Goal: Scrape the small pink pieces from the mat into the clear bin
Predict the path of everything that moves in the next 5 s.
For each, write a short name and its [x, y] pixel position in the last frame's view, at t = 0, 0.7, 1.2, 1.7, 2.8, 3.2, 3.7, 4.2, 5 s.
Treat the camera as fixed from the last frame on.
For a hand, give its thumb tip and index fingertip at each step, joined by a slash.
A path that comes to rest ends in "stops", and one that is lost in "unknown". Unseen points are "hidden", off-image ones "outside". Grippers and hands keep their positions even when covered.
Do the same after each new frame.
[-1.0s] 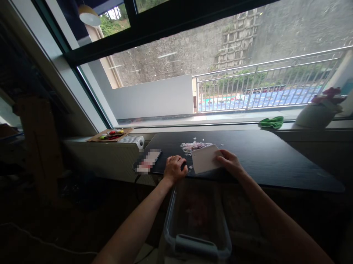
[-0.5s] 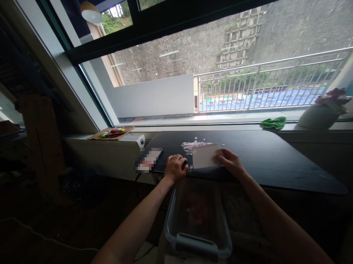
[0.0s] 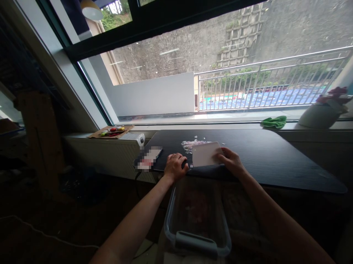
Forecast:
white plastic scraper card: [206, 154] [207, 153] [206, 156] [205, 158] [200, 150] [203, 151] [201, 156] [208, 158] [215, 145]
right hand: [215, 155]/[215, 150] [216, 154]/[216, 150] [214, 155]/[214, 151] [213, 156]/[212, 152] [211, 150]/[209, 148] [213, 151]/[212, 148] [211, 156]/[210, 152] [217, 157]/[216, 154] [222, 147]/[224, 145]

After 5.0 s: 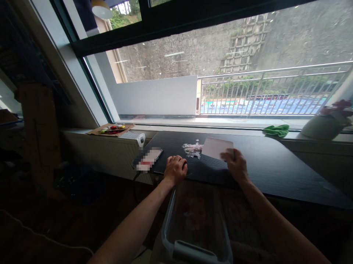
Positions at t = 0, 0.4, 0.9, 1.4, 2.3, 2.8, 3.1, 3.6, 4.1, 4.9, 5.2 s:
white plastic scraper card: [217, 149] [213, 150] [211, 149] [205, 151] [212, 156] [212, 157] [213, 158] [246, 166] [233, 163] [227, 164] [250, 164]
right hand: [224, 152]/[226, 150] [221, 153]/[222, 151] [217, 154]/[218, 151] [214, 156]/[214, 152] [222, 157]/[221, 155] [222, 158]/[220, 156] [223, 158]/[221, 155] [260, 165]/[257, 161] [245, 161]/[241, 157] [239, 158]/[233, 153] [262, 160]/[259, 155]

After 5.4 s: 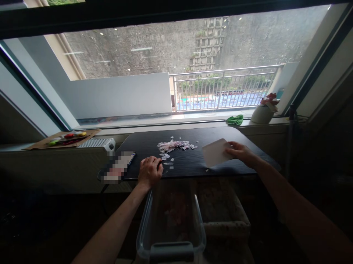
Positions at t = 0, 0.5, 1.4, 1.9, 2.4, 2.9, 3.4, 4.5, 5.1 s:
white plastic scraper card: [216, 153] [214, 156] [180, 148] [179, 151] [185, 157] [185, 157] [182, 158] [190, 152] [198, 148]
right hand: [224, 149]/[223, 145] [222, 152]/[221, 147] [188, 147]/[187, 142] [187, 150]/[187, 146] [193, 154]/[192, 149] [192, 155]/[192, 151] [189, 155]/[189, 151] [198, 150]/[197, 145] [205, 148]/[205, 143]

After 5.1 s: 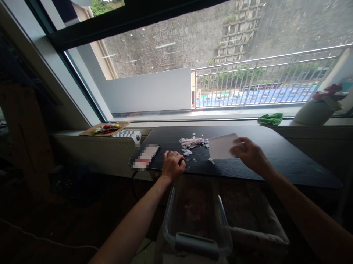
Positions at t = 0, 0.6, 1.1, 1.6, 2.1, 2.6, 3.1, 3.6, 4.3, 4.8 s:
white plastic scraper card: [224, 147] [243, 156] [243, 157] [238, 155] [245, 159] [241, 155] [239, 160] [242, 160] [238, 157] [244, 154]
left hand: [183, 161]/[184, 161] [182, 161]/[184, 162] [182, 161]/[184, 161] [197, 168]/[199, 163] [223, 177]/[224, 172] [222, 177]/[222, 175] [222, 176]/[221, 175] [222, 176]/[222, 175] [221, 176]/[222, 175] [231, 178]/[230, 177]
right hand: [233, 148]/[233, 142] [256, 155]/[254, 150] [253, 154]/[251, 150] [249, 154]/[248, 150] [256, 157]/[256, 153] [252, 154]/[251, 150] [249, 158]/[249, 154] [254, 159]/[254, 154] [254, 157]/[251, 150] [259, 153]/[256, 148]

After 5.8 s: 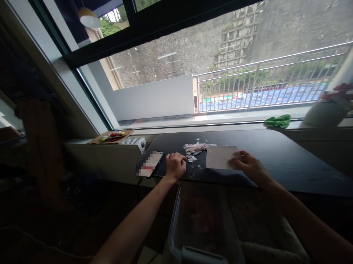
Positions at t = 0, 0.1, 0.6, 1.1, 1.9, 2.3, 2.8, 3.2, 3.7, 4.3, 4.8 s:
white plastic scraper card: [222, 158] [219, 155] [206, 156] [211, 161] [210, 163] [211, 165] [209, 149] [208, 148] [221, 152] [239, 158] [257, 162]
right hand: [232, 158]/[232, 155] [227, 157]/[229, 155] [212, 158]/[215, 155] [218, 163]/[220, 159] [216, 166]/[218, 161] [218, 167]/[219, 162] [216, 152]/[218, 149] [213, 150]/[215, 147] [229, 154]/[231, 150] [247, 159]/[249, 155] [269, 163]/[270, 159]

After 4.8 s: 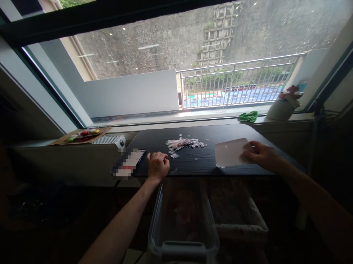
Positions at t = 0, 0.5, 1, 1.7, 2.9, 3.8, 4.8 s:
white plastic scraper card: [232, 153] [244, 154] [247, 161] [243, 161] [187, 145] [196, 150] [196, 154]
right hand: [240, 153]/[241, 149] [255, 157]/[256, 153] [258, 163]/[259, 159] [253, 162]/[253, 158] [195, 147]/[196, 144] [204, 152]/[205, 148] [204, 155]/[204, 150]

